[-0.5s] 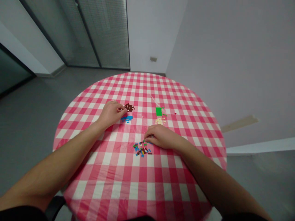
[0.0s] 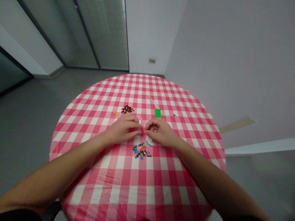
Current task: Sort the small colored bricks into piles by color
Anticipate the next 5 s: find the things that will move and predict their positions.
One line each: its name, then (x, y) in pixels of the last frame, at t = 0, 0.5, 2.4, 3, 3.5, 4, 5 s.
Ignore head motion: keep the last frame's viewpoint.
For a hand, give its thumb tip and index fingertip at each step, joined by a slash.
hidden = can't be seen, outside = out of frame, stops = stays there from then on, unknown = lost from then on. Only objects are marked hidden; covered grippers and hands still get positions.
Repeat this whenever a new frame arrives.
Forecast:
small brown brick: hidden hidden (139, 146) (142, 128) (143, 127) (122, 110) (124, 113)
left hand: (140, 130)/(142, 129) (143, 130)/(144, 132) (126, 113)/(126, 115) (139, 124)/(139, 124) (143, 128)/(143, 129) (121, 110)/(122, 111) (124, 115)/(125, 118)
right hand: (144, 133)/(145, 131) (143, 131)/(146, 128) (142, 146)/(140, 149) (143, 130)/(141, 130) (142, 128)/(146, 126) (143, 128)/(145, 124) (136, 148)/(137, 149)

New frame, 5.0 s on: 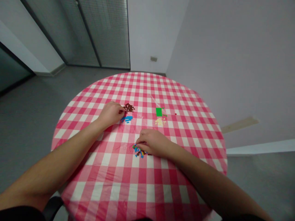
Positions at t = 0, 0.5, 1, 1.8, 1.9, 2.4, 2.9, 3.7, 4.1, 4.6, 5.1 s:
small brown brick: (134, 147) (133, 148) (134, 142) (130, 112) (122, 108) (124, 112) hidden hidden hidden hidden hidden
small brown brick: hidden hidden hidden hidden hidden hidden (140, 144) (138, 142) (142, 123) (136, 116) (126, 112)
left hand: (125, 113)/(126, 116) (126, 113)/(126, 116) (127, 110)/(127, 114) (130, 113)/(129, 114) (123, 110)/(122, 112) (125, 113)/(125, 116) (126, 111)/(125, 113) (131, 113)/(130, 115) (142, 125)/(142, 125) (135, 116)/(136, 119) (126, 113)/(124, 117)
right hand: (136, 146)/(137, 147) (137, 148)/(134, 149) (135, 143)/(137, 145) (144, 125)/(142, 122) (144, 126)/(143, 122) (142, 130)/(139, 129) (144, 143)/(140, 146) (139, 141)/(137, 145) (143, 124)/(141, 127) (144, 123)/(141, 125) (144, 125)/(141, 124)

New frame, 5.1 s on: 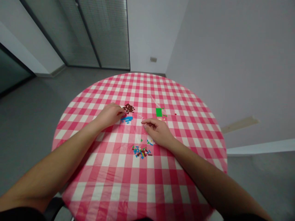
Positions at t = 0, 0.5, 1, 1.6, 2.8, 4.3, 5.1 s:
small green brick: (142, 140) (139, 139) (160, 112) (166, 112) hidden (167, 113) (167, 113)
small cream brick: hidden hidden hidden hidden (156, 139) (155, 139) (160, 120)
left hand: (126, 114)/(125, 118) (126, 112)/(123, 118) (126, 111)/(123, 117) (127, 110)/(124, 114) (142, 129)/(142, 130) (147, 136)/(148, 137) (145, 134)/(146, 137)
right hand: (144, 125)/(141, 125) (140, 142)/(139, 142) (162, 113)/(158, 115) (169, 113)/(165, 112) (168, 113)/(168, 117) (159, 143)/(157, 145) (162, 121)/(159, 123)

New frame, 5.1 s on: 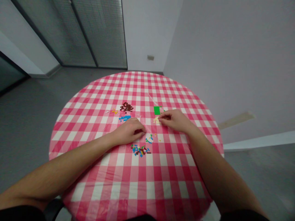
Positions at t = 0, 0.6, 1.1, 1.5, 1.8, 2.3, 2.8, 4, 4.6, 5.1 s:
small green brick: (151, 135) (148, 133) (160, 115) (168, 113) (166, 110) (144, 125) (144, 124) (167, 111) stops
left hand: (144, 132)/(145, 135) (142, 132)/(145, 134) (142, 132)/(145, 134) (142, 132)/(144, 135) (142, 132)/(145, 135) (144, 128)/(143, 129) (144, 126)/(141, 125) (143, 130)/(141, 130) (143, 130)/(142, 130) (145, 139)/(150, 138)
right hand: (160, 119)/(157, 121) (153, 135)/(147, 137) (161, 117)/(160, 117) (171, 114)/(169, 116) (168, 111)/(166, 110) (146, 126)/(143, 125) (146, 124)/(143, 126) (168, 111)/(167, 115) (166, 109)/(165, 112) (163, 109)/(162, 109)

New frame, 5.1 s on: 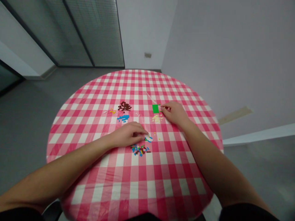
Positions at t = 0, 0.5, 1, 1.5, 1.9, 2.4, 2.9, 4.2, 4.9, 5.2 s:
small blue brick: (148, 137) (145, 135) (122, 119) (121, 121) (121, 121) hidden hidden hidden hidden hidden
small blue brick: hidden hidden (149, 136) (145, 133) (144, 133) (142, 134) (141, 133) (137, 131) (122, 122) (122, 122)
left hand: (144, 138)/(149, 137) (144, 136)/(146, 139) (121, 122)/(122, 122) (117, 123)/(119, 125) (118, 122)/(120, 124) (133, 130)/(135, 132) (134, 133)/(138, 135) (134, 131)/(137, 134) (119, 123)/(119, 126) (119, 123)/(118, 126)
right hand: (161, 107)/(160, 107) (153, 131)/(152, 133) (154, 134)/(151, 137) (146, 133)/(146, 135) (146, 134)/(144, 136) (144, 134)/(142, 135) (143, 134)/(142, 135) (142, 133)/(139, 133) (148, 136)/(147, 136) (148, 134)/(147, 137)

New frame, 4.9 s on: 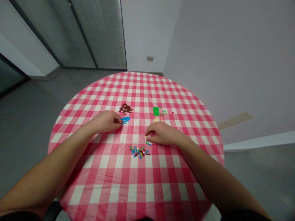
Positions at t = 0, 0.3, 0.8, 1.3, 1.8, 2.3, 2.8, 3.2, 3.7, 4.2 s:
small green brick: (147, 142) (147, 142) (147, 142) (145, 142) (145, 141) (146, 139) (145, 140) (145, 140) (165, 114) (168, 116)
left hand: (120, 125)/(119, 127) (120, 124)/(118, 127) (122, 124)/(121, 125) (118, 123)/(121, 124) (122, 121)/(124, 122) (124, 124)/(127, 125) (130, 134)/(133, 136) (133, 146)/(138, 148) (134, 146)/(135, 151) (134, 142)/(137, 148)
right hand: (148, 138)/(147, 139) (148, 137)/(147, 139) (148, 141)/(147, 141) (150, 141)/(147, 146) (150, 142)/(147, 144) (150, 140)/(145, 142) (150, 142)/(146, 144) (149, 142)/(146, 142) (166, 115)/(166, 116) (169, 116)/(169, 118)

